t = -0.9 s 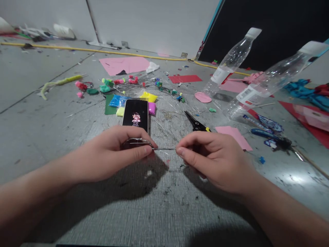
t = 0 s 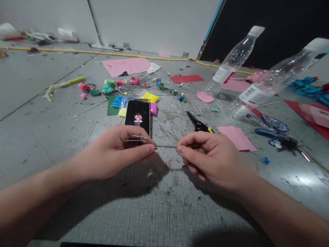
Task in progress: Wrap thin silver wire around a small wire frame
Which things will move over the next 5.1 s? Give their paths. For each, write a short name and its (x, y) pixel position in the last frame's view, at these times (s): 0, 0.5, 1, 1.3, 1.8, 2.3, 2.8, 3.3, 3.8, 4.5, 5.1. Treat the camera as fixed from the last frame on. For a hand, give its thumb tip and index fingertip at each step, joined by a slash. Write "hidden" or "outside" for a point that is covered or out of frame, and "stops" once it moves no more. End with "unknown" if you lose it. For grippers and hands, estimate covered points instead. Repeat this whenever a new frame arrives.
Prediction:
small silver wire mesh frame: (138, 141) (139, 139) (139, 137) (140, 137) (139, 138) (137, 136) (136, 136) (134, 131) (141, 145) (137, 142) (137, 143)
thin silver wire with looped end: (176, 147) (176, 147) (175, 148) (175, 149) (173, 149) (171, 148) (171, 146) (170, 149) (176, 144) (177, 140) (174, 146)
left hand: (155, 149)/(152, 156) (158, 149)/(156, 153) (160, 152)/(157, 143) (162, 152)/(159, 142) (160, 154)/(156, 147) (159, 147)/(154, 143) (157, 145)/(152, 142) (159, 131)/(149, 135) (163, 140)/(155, 145) (161, 137)/(152, 143) (163, 146)/(153, 150)
right hand: (173, 152)/(177, 153) (172, 152)/(178, 153) (172, 153)/(176, 156) (167, 154)/(174, 154) (167, 154)/(171, 156) (170, 150)/(166, 155) (171, 148)/(167, 153) (174, 151)/(169, 156) (180, 146)/(179, 155) (179, 142)/(177, 150) (177, 147)/(180, 157)

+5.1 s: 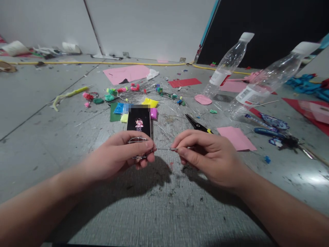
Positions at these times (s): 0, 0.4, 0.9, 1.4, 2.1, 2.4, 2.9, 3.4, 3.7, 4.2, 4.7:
small silver wire mesh frame: (140, 148) (140, 147) (142, 145) (143, 147) (142, 151) (145, 156) (143, 151) (141, 145) (141, 144) (141, 145) (140, 147)
thin silver wire with looped end: (174, 149) (175, 155) (175, 152) (176, 152) (176, 162) (178, 172) (172, 166) (172, 153) (173, 152) stops
left hand: (164, 150)/(155, 154) (162, 156)/(156, 161) (161, 149)/(158, 159) (162, 154)/(160, 158) (159, 163)/(158, 163) (161, 171)/(159, 171) (160, 164)/(159, 164) (160, 153)/(157, 160) (158, 151)/(155, 157) (161, 155)/(158, 157) (160, 160)/(155, 158)
right hand: (177, 150)/(180, 160) (174, 155)/(177, 164) (174, 154)/(176, 161) (172, 154)/(175, 161) (174, 167)/(178, 172) (178, 176)/(182, 184) (168, 171)/(174, 175) (173, 155)/(170, 160) (173, 154)/(174, 160) (175, 152)/(174, 158) (184, 155)/(172, 158)

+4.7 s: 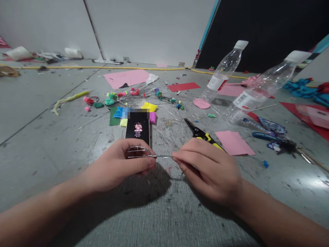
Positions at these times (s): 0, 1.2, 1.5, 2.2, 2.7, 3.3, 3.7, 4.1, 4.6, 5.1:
small silver wire mesh frame: (139, 152) (136, 157) stops
thin silver wire with looped end: (172, 157) (170, 162) (172, 165) (172, 164) (171, 165) (173, 167) (173, 169) (173, 166) (173, 164) (174, 170)
left hand: (158, 165)/(153, 163) (154, 164)/(153, 166) (154, 172)/(153, 168) (155, 174)/(155, 168) (156, 174)/(154, 171) (156, 173)/(155, 171) (156, 174)/(155, 171) (156, 174)/(154, 172) (159, 174)/(156, 168) (157, 179)/(152, 171)
right hand: (182, 160)/(170, 163) (181, 168)/(170, 170) (181, 170)/(174, 178) (183, 169)/(173, 176) (183, 170)/(172, 176) (185, 175)/(171, 180) (187, 174)/(171, 180) (187, 172)/(171, 176) (186, 171)/(171, 169) (192, 175)/(175, 174)

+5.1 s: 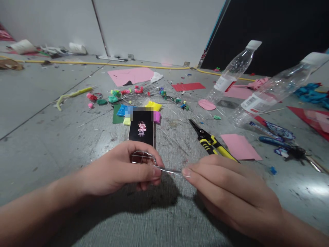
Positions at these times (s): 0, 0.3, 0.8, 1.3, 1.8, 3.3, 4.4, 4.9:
thin silver wire with looped end: (181, 173) (182, 172) (182, 171) (180, 170) (178, 169) (179, 171) (178, 166) (177, 166)
left hand: (163, 182)/(159, 173) (164, 183)/(161, 172) (165, 179)/(160, 172) (162, 177)/(160, 167) (161, 171)/(156, 168) (166, 170)/(158, 170) (164, 172)/(161, 172) (162, 173)/(156, 174)
right hand: (201, 180)/(182, 178) (195, 178)/(182, 176) (194, 175)/(183, 177) (195, 176)/(180, 180) (190, 175)/(179, 177) (192, 175)/(180, 181) (186, 171)/(182, 185) (188, 172)/(180, 182)

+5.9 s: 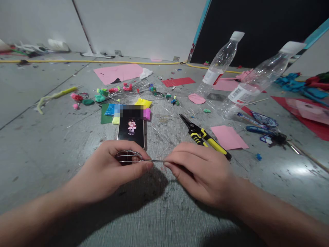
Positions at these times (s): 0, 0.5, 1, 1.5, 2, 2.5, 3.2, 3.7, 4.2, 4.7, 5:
small silver wire mesh frame: (130, 158) (133, 167) (133, 167) (134, 163) (133, 161) (132, 159) (129, 157) (132, 160) (131, 162) stops
thin silver wire with looped end: (164, 161) (166, 163) (164, 168) (162, 168) (165, 163) (166, 167) (165, 163) (163, 168) (163, 169) (162, 174) (163, 173)
left hand: (154, 165)/(147, 169) (153, 170)/(152, 175) (152, 172)/(146, 172) (149, 177)/(148, 171) (155, 170)/(150, 168) (151, 173)/(150, 168) (147, 167)/(148, 165) (153, 171)/(146, 171) (149, 176)/(141, 177) (145, 181)/(139, 179) (149, 179)/(142, 177)
right hand: (170, 165)/(163, 169) (176, 168)/(172, 179) (178, 173)/(166, 179) (178, 174)/(166, 180) (180, 167)/(169, 177) (180, 176)/(170, 183) (176, 170)/(170, 178) (174, 170)/(173, 187) (173, 170)/(166, 176) (176, 179)/(164, 182) (173, 176)/(163, 179)

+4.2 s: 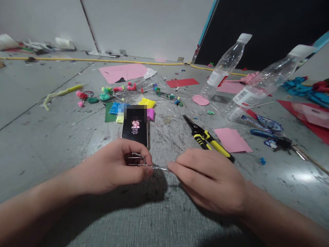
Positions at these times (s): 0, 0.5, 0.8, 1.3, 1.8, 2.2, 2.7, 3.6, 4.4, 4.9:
small silver wire mesh frame: (135, 161) (134, 162) (136, 162) (136, 162) (133, 159) (134, 160) (133, 162) (138, 163) (138, 169) (138, 166)
thin silver wire with looped end: (167, 169) (166, 173) (167, 172) (168, 171) (170, 167) (173, 168) (172, 171) (183, 167) (182, 159) (184, 158)
left hand: (153, 175)/(145, 176) (148, 180)/(143, 177) (153, 178)/(146, 176) (148, 180)/(146, 177) (152, 173)/(144, 174) (154, 176)/(146, 173) (155, 178)/(147, 175) (165, 170)/(150, 175) (162, 163)/(153, 174) (161, 164)/(153, 173)
right hand: (178, 170)/(170, 176) (180, 179)/(168, 182) (177, 176)/(167, 179) (177, 173)/(171, 186) (175, 169)/(171, 173) (175, 170)/(173, 174) (175, 173)/(171, 175) (175, 172)/(186, 182) (178, 162)/(187, 167) (177, 161)/(184, 165)

